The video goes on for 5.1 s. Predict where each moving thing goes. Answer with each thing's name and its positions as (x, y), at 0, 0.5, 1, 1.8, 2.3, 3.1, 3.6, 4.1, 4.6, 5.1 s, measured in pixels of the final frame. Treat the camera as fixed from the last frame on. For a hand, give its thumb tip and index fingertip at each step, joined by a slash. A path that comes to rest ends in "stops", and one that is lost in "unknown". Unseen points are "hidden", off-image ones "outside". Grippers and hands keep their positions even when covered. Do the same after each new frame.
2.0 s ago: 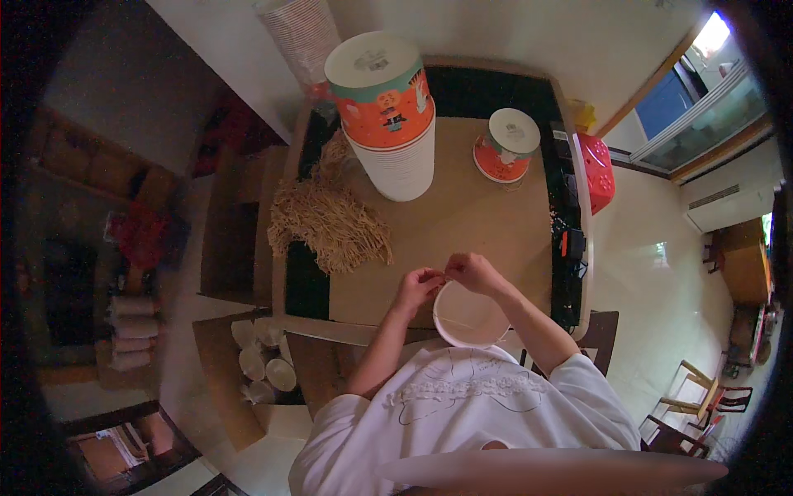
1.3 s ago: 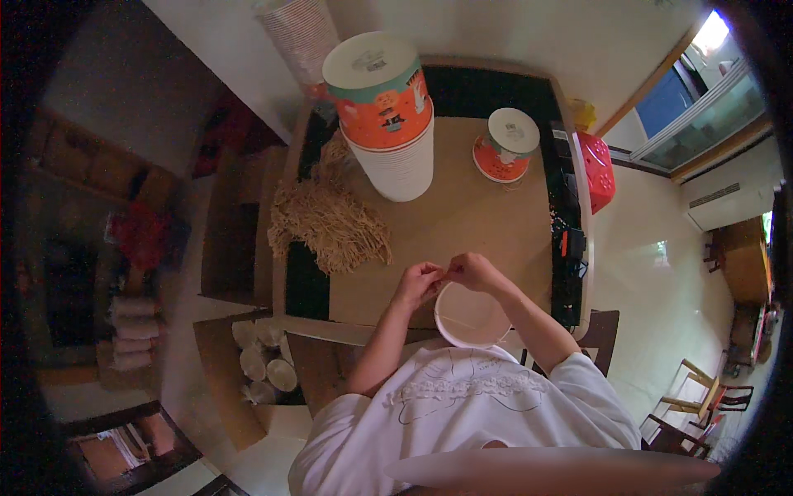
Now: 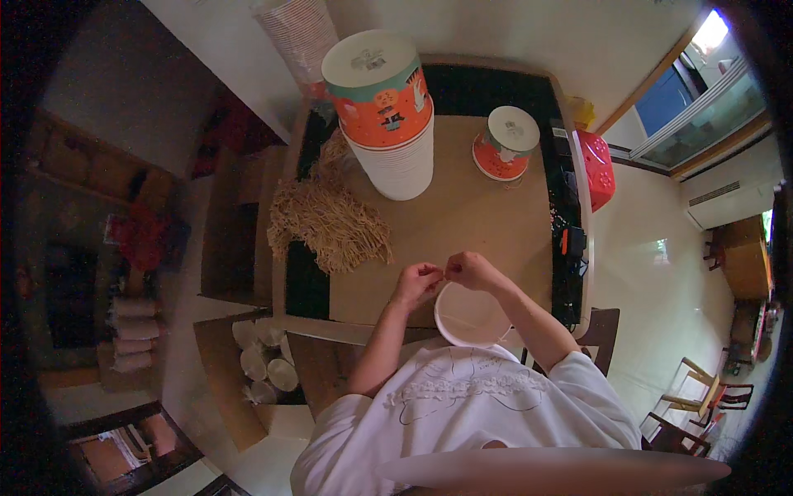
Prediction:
orange and teal paper bucket: (473, 311) (474, 312) (473, 312) (477, 310) (477, 308) (468, 308) stops
piece of tan twine: (444, 273) (443, 273) (441, 272) (447, 270) (447, 267) (451, 270) (465, 263) (463, 266) (460, 262) (461, 256)
left hand: (439, 273)/(441, 272) (435, 274)/(439, 271) (437, 270)/(440, 272) (438, 266)/(441, 267) (441, 267)/(443, 269) (443, 250)/(444, 255) (461, 258)/(458, 260) (455, 263)/(454, 263) (452, 259)/(453, 259) (455, 252)/(455, 251)
right hand: (449, 275)/(450, 273) (450, 274)/(451, 271) (444, 275)/(449, 272) (453, 268)/(455, 270) (451, 266)/(453, 267) (464, 269)/(466, 272) (470, 261)/(469, 268) (469, 267)/(470, 270) (471, 269)/(469, 266) (467, 261)/(466, 266)

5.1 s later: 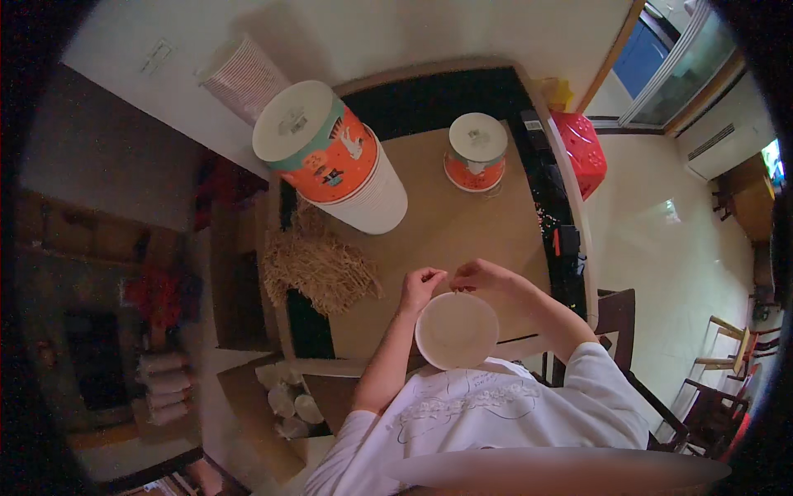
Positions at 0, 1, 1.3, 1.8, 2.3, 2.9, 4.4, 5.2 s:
orange and teal paper bucket: (457, 330) (458, 331) (463, 325) (459, 329) (455, 303) (513, 162) (481, 148) (480, 150)
piece of tan twine: (449, 279) (451, 284) (420, 304) hidden hidden hidden hidden hidden
left hand: (442, 276)/(443, 274) (444, 280)/(442, 279) (429, 285)/(427, 285) (439, 306)/(439, 302) (454, 320)/(463, 304) (430, 302)/(430, 293) (468, 206)/(467, 187) (468, 207)/(465, 193)
right hand: (455, 284)/(455, 288) (460, 288)/(460, 293) (483, 287)/(481, 290) (478, 294)/(475, 293) (485, 288)/(461, 260) (564, 187)/(566, 171) (520, 161)/(513, 146) (514, 146)/(511, 141)

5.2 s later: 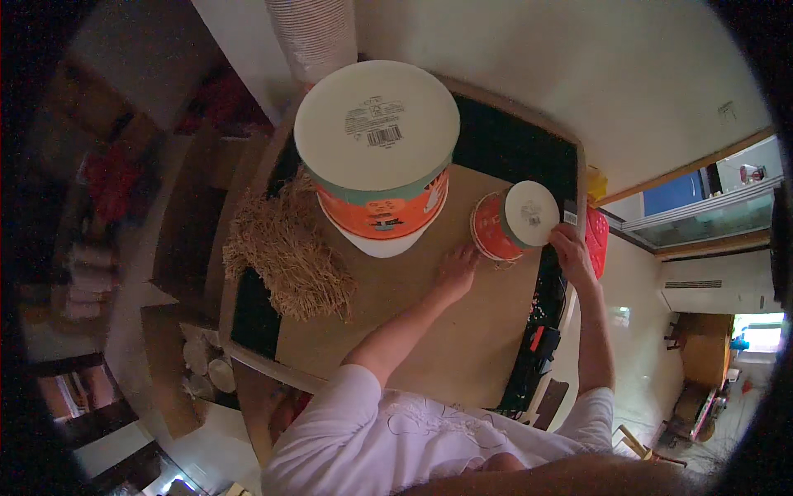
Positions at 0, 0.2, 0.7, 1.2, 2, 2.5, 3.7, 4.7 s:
orange and teal paper bucket: (514, 221) (514, 222) (512, 222) (512, 221) (523, 238) stops
orange and teal paper bucket: (379, 151) (379, 151) (379, 151) (379, 151) (379, 151) (388, 154) (429, 357) (436, 368)
left hand: (472, 266)/(475, 250) (470, 267)/(476, 251) (499, 270)/(503, 254) (498, 284)/(495, 274) (369, 248)/(373, 261) (367, 222)/(371, 237) (355, 312)/(356, 315) (329, 321)/(328, 320)
right hand: (553, 242)/(553, 235) (554, 246)/(552, 237) (548, 250)/(547, 237) (547, 248)/(548, 240) (500, 221)/(500, 196) (423, 175)/(424, 157) (468, 345)/(472, 337) (447, 378)/(445, 373)

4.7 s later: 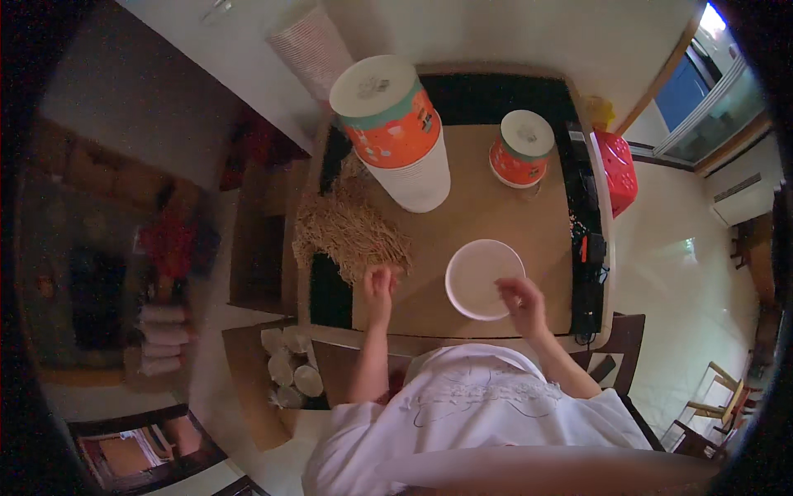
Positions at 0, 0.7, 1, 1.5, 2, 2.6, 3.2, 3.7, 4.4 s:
piece of tan twine: hidden (446, 319) (501, 282) (468, 297) (468, 289) (469, 276) (471, 268) (469, 264) (461, 262)
left hand: (389, 271)/(388, 271) (429, 338)/(427, 338) (419, 351)/(416, 352) (460, 299)/(464, 287) (464, 285)/(460, 287) (465, 272)/(461, 276) (458, 262)/(458, 253) (462, 261)/(461, 261) (453, 254)/(462, 248)
right hand: (502, 293)/(499, 286) (467, 279)/(461, 284) (515, 253)/(511, 259) (476, 295)/(473, 304) (472, 292)/(475, 289) (472, 279)/(473, 278) (480, 265)/(479, 270) (473, 268)/(474, 268) (470, 256)/(467, 258)

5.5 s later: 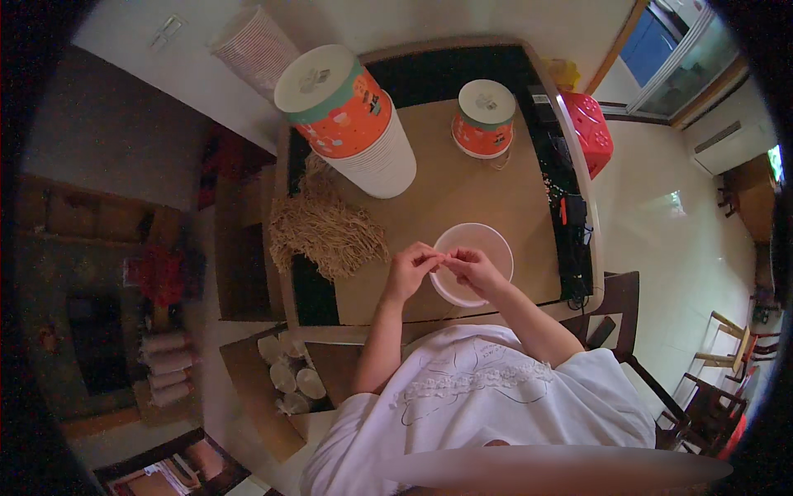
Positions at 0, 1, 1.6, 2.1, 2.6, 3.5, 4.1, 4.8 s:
orange and teal paper bucket: (472, 264) (472, 264) (472, 264) (472, 264) (472, 264) (475, 266) (486, 263) (485, 283)
piece of tan twine: (445, 258) (440, 253) (443, 253) (441, 251) (443, 248) (438, 250) (443, 261) (455, 240)
left hand: (439, 259)/(440, 256) (436, 247)/(431, 253) (436, 253)/(435, 252) (435, 246)/(433, 251) (426, 241)/(432, 235) (433, 253)/(438, 244) (440, 248)/(441, 249) (454, 239)/(456, 236)
right hand: (448, 259)/(445, 261) (444, 256)/(445, 254) (446, 259)/(448, 257) (445, 258)/(449, 253) (451, 246)/(449, 249) (445, 249)/(444, 249) (452, 271)/(450, 265) (459, 240)/(464, 240)

